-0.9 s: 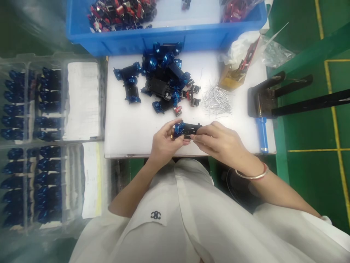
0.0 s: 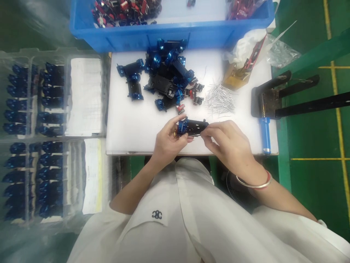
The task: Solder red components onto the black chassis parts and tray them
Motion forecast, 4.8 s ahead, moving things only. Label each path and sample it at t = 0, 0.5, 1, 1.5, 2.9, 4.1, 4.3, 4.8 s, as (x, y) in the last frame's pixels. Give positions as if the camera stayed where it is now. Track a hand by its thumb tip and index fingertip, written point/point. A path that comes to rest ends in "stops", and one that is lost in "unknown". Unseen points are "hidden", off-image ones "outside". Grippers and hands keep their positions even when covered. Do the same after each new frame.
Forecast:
black chassis with blue ends: (191, 128) (197, 133) (197, 133) (195, 132) (190, 130) (189, 126) (189, 124) (186, 119)
blue-handled soldering iron: (265, 125) (265, 125) (265, 125) (265, 125) (265, 125) (271, 118) (266, 121) (274, 139)
left hand: (188, 135)/(186, 116) (190, 144)/(189, 121) (189, 144)/(190, 122) (189, 143)/(188, 122) (189, 135)/(186, 122) (189, 126)/(186, 125) (188, 123)/(186, 124) (186, 118)/(185, 119)
right hand: (205, 135)/(201, 136) (208, 146)/(198, 144) (207, 147)/(194, 145) (205, 145)/(194, 144) (199, 138)/(196, 139) (272, 119)/(268, 119) (264, 123)/(265, 125) (267, 141)/(268, 146)

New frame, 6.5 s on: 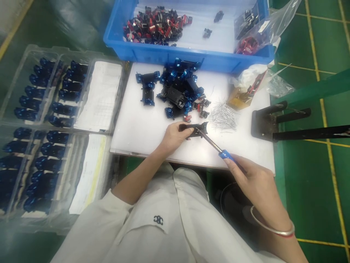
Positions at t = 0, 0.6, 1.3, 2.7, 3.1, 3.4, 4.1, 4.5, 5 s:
black chassis with blue ends: (194, 130) (210, 150) (201, 140) (172, 137) (171, 136) (170, 137) (172, 137) (182, 137) (185, 139)
blue-handled soldering iron: (224, 155) (235, 137) (232, 138) (201, 121) (198, 122) (199, 121) (199, 122) (202, 135) (208, 142)
small red component: (187, 118) (187, 118) (187, 118) (191, 122) (190, 121) (190, 120) (192, 125) (189, 136) (191, 138)
left hand: (193, 129)/(193, 129) (208, 155)/(213, 155) (199, 147)/(192, 131) (169, 141)/(166, 128) (168, 141)/(165, 128) (167, 141)/(164, 128) (170, 142)/(166, 128) (182, 144)/(178, 126) (189, 151)/(187, 130)
right hand: (229, 160)/(224, 159) (226, 140)/(224, 137) (218, 140)/(219, 137) (195, 125)/(193, 124) (198, 128)/(191, 126) (199, 127)/(192, 127) (192, 127)/(192, 128) (190, 137)/(189, 135) (193, 140)/(193, 139)

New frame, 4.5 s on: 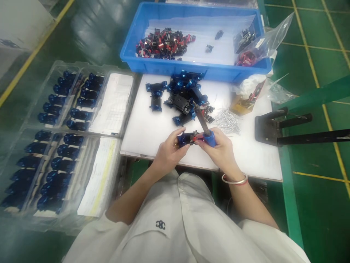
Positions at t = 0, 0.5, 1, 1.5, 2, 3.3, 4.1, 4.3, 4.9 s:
black chassis with blue ends: (189, 139) (192, 141) (194, 144) (193, 147) (189, 137) (192, 130) stops
blue-handled soldering iron: (208, 136) (214, 142) (217, 141) (210, 140) (218, 138) (228, 146) (222, 160) (222, 160) (224, 160)
left hand: (189, 146)/(185, 130) (196, 152)/(194, 132) (188, 143)/(192, 131) (196, 154)/(195, 144) (194, 139)/(188, 136) (191, 131)/(190, 123) stops
right hand: (197, 139)/(195, 137) (199, 142)/(199, 141) (200, 143)/(200, 142) (195, 150)/(198, 149) (205, 140)/(202, 136) (220, 150)/(220, 148) (223, 163)/(218, 162) (223, 162)/(218, 162) (226, 163)/(222, 164)

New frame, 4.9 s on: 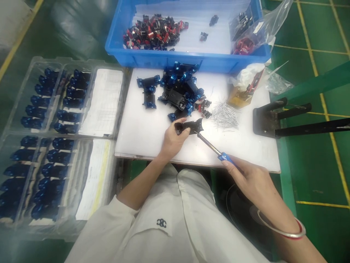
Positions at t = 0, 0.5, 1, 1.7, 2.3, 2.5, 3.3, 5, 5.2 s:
black chassis with blue ends: (189, 127) (189, 127) (189, 127) (189, 127) (194, 133) (205, 142) (199, 137) (88, 213) (88, 213)
blue-handled soldering iron: (223, 157) (222, 155) (221, 154) (221, 156) (235, 134) (230, 128) (224, 137) hidden (212, 145)
small red component: hidden hidden hidden hidden hidden (205, 140) (201, 136) (95, 212) (95, 212)
left hand: (187, 129)/(186, 120) (188, 129)/(185, 120) (188, 129)/(185, 119) (188, 129)/(186, 120) (192, 136)/(191, 122) (199, 146)/(207, 135) (190, 143)/(187, 134) (78, 206)/(85, 192) (103, 157)/(108, 148)
right hand: (225, 160)/(220, 161) (223, 158)/(218, 156) (223, 157)/(218, 157) (221, 158)/(218, 163) (232, 137)/(226, 140) (225, 129)/(217, 133) (211, 139)/(214, 137) unknown

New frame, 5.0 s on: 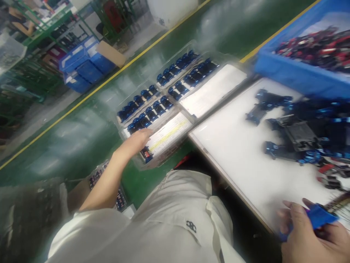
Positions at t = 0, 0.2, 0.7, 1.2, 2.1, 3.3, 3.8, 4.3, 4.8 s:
blue-handled soldering iron: hidden (321, 219) (347, 244) outside outside outside stops
black chassis with blue ends: (257, 113) (257, 113) (257, 108) (250, 112) (270, 145) (300, 189) (298, 190) (300, 194) (299, 193)
left hand: (149, 140)/(155, 136) (191, 126)/(195, 122) (264, 122)/(266, 105) (248, 118)/(259, 100) (285, 157)/(274, 136) (293, 187)/(301, 172) (294, 193)/(307, 178) (289, 193)/(307, 183) (288, 193)/(306, 182)

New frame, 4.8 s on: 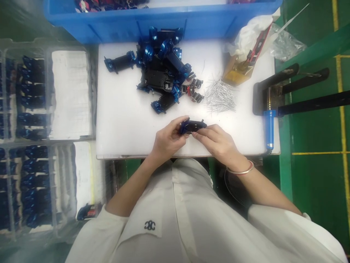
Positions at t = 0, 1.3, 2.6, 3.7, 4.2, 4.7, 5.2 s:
blue-handled soldering iron: (269, 119) (269, 119) (272, 115) (225, 142) (224, 141) (241, 140) (227, 122)
black chassis with blue ends: (192, 127) (197, 137) (188, 122) (186, 121) (187, 121) (187, 121) (205, 145)
left hand: (187, 136)/(188, 118) (194, 145)/(191, 128) (188, 122)/(185, 121) (188, 120)/(189, 121) (188, 120)/(188, 122) (187, 120)/(188, 121) (200, 151)/(208, 152)
right hand: (200, 138)/(188, 136) (206, 139)/(204, 142) (272, 123)/(272, 121) (230, 152)/(226, 142) (228, 151)/(224, 142) (244, 149)/(238, 148) (219, 131)/(220, 134)

